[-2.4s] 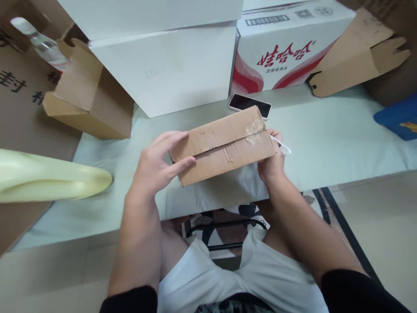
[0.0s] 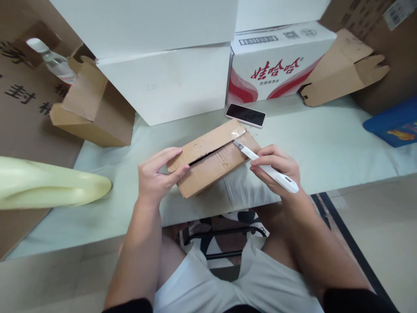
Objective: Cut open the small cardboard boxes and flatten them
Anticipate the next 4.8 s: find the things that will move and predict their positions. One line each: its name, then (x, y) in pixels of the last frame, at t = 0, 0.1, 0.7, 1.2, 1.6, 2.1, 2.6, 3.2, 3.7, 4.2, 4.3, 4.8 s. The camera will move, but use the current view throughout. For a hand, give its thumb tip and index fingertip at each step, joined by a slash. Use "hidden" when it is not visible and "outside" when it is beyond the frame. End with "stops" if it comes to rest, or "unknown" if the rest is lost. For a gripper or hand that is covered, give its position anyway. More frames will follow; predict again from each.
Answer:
small taped brown cardboard box: (212, 158) (213, 159) (209, 163) (184, 146) (200, 140) (205, 139) (205, 135) (211, 136) (218, 135) stops
white utility knife: (268, 169) (271, 167) (291, 160) (282, 152) (238, 166) (250, 157) (257, 154) (248, 157) (258, 152) (270, 149) stops
left hand: (189, 165)/(182, 153) (190, 165)/(182, 154) (179, 161)/(176, 153) (113, 144)/(133, 153) (165, 155)/(157, 152) (174, 154)/(177, 154) (176, 158)/(173, 155) (174, 161)/(174, 155) (176, 162)/(179, 161) (185, 169)/(187, 171) (182, 169)/(186, 171) (180, 167)/(184, 168)
right hand: (251, 167)/(251, 167) (249, 167)/(249, 163) (274, 149)/(269, 141) (267, 154)/(264, 146) (233, 173)/(226, 170) (232, 165)/(232, 149) (237, 159)/(238, 144) (232, 164)/(233, 150) (241, 155)/(250, 154) (258, 141)/(256, 152) (256, 145)/(258, 152) (254, 147)/(260, 153)

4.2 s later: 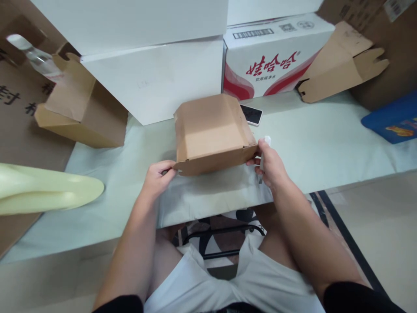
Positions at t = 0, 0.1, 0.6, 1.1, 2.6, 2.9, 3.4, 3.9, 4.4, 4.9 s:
small taped brown cardboard box: (214, 136) (212, 137) (214, 136) (216, 137) (214, 135) (199, 139) (194, 139) (189, 137) stops
white utility knife: (266, 148) (265, 149) (266, 150) (267, 150) (260, 153) (251, 157) (246, 159) (244, 160) (237, 161) (241, 159)
left hand: (178, 170)/(181, 172) (175, 170)/(179, 172) (173, 168)/(178, 169) (173, 163)/(176, 156) (169, 161)/(172, 154) (149, 164)/(150, 152) (168, 164)/(164, 159) (159, 157)/(152, 156) (158, 156)/(150, 154) (151, 155)/(146, 155)
right hand: (252, 140)/(251, 151) (250, 144)/(253, 151) (249, 146)/(256, 152) (250, 147)/(258, 153) (244, 150)/(252, 158) (235, 155)/(245, 164) (228, 156)/(239, 164) (230, 160)/(231, 157) (225, 163)/(231, 171) (228, 161)/(235, 168)

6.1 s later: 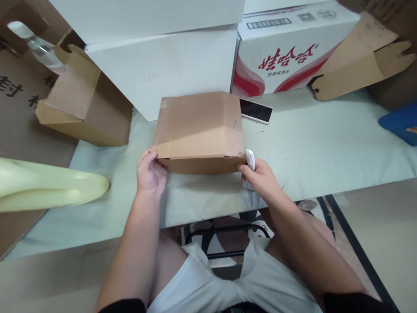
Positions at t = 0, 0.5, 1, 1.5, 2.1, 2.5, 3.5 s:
left hand: (158, 151)/(153, 155) (159, 152)/(156, 153) (162, 151)/(158, 154) (162, 152)/(160, 153) (162, 152)/(162, 152) (162, 152)/(163, 150) (163, 153)/(160, 156)

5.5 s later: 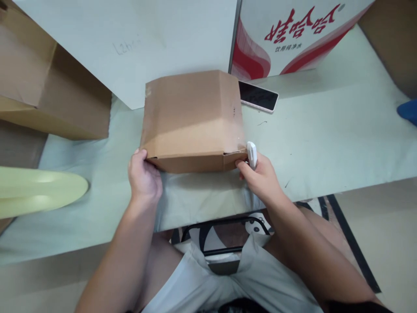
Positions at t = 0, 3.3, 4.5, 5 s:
small taped brown cardboard box: (194, 123) (201, 216) (211, 209) (191, 175)
white utility knife: (251, 156) (271, 152) hidden (291, 145)
right hand: (238, 162)/(242, 167) (247, 165)/(248, 160) (243, 170)/(250, 175) (268, 145)/(266, 142)

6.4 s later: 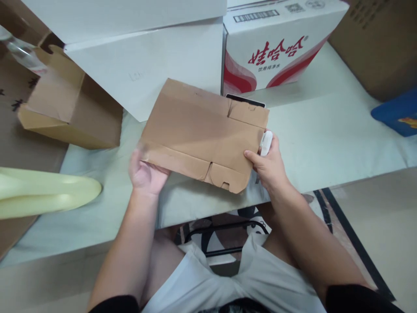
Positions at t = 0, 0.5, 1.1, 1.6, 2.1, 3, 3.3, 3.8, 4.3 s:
small taped brown cardboard box: (203, 136) (204, 138) outside (333, 56) stops
white utility knife: (265, 146) (266, 148) outside (383, 85) (243, 170) (221, 165) (224, 164) (297, 142) (256, 180)
small brown cardboard box with open flaps: (72, 103) (72, 103) (72, 103) (72, 103) (72, 103) (84, 106) (84, 123) (203, 167) (204, 169)
left hand: (142, 145)/(155, 139) (150, 147)/(156, 140) (147, 146)/(166, 152) (151, 148)/(168, 152) (171, 153)/(178, 160) (78, 102)/(57, 95) (45, 114)/(26, 123) (161, 183)/(160, 184) (140, 213)/(161, 197)
right hand: (244, 152)/(260, 132) (245, 153)/(254, 157) (392, 167)/outside (352, 90)/(371, 85) (238, 155)/(231, 158) (214, 155)/(212, 161) (218, 154)/(215, 160) (270, 140)/(268, 135) (235, 173)/(237, 177)

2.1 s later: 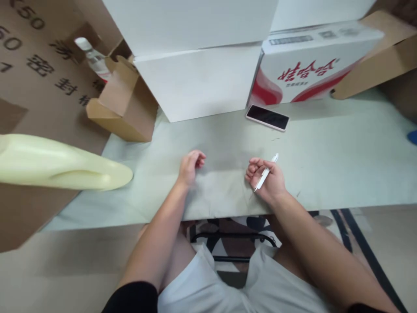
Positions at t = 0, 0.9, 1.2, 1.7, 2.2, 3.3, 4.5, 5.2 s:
white utility knife: (265, 174) (242, 167) (246, 166) (328, 152) (288, 180) (309, 157) (324, 165) (300, 146)
small brown cardboard box with open flaps: (125, 103) (132, 102) (131, 117) (233, 164) (240, 164) (244, 156) (248, 169) (249, 160)
left hand: (198, 150)/(202, 158) (129, 99)/(116, 92) (107, 106)/(94, 111) (201, 171)/(198, 173) (200, 187)/(202, 183) (214, 175)/(211, 145) (197, 187)/(203, 170) (206, 171)/(206, 147)
right hand: (262, 159)/(253, 162) (238, 157)/(234, 162) (242, 156)/(238, 162) (299, 147)/(298, 143) (269, 171)/(268, 176) (291, 157)/(293, 162) (287, 164)/(281, 164) (274, 152)/(281, 132)

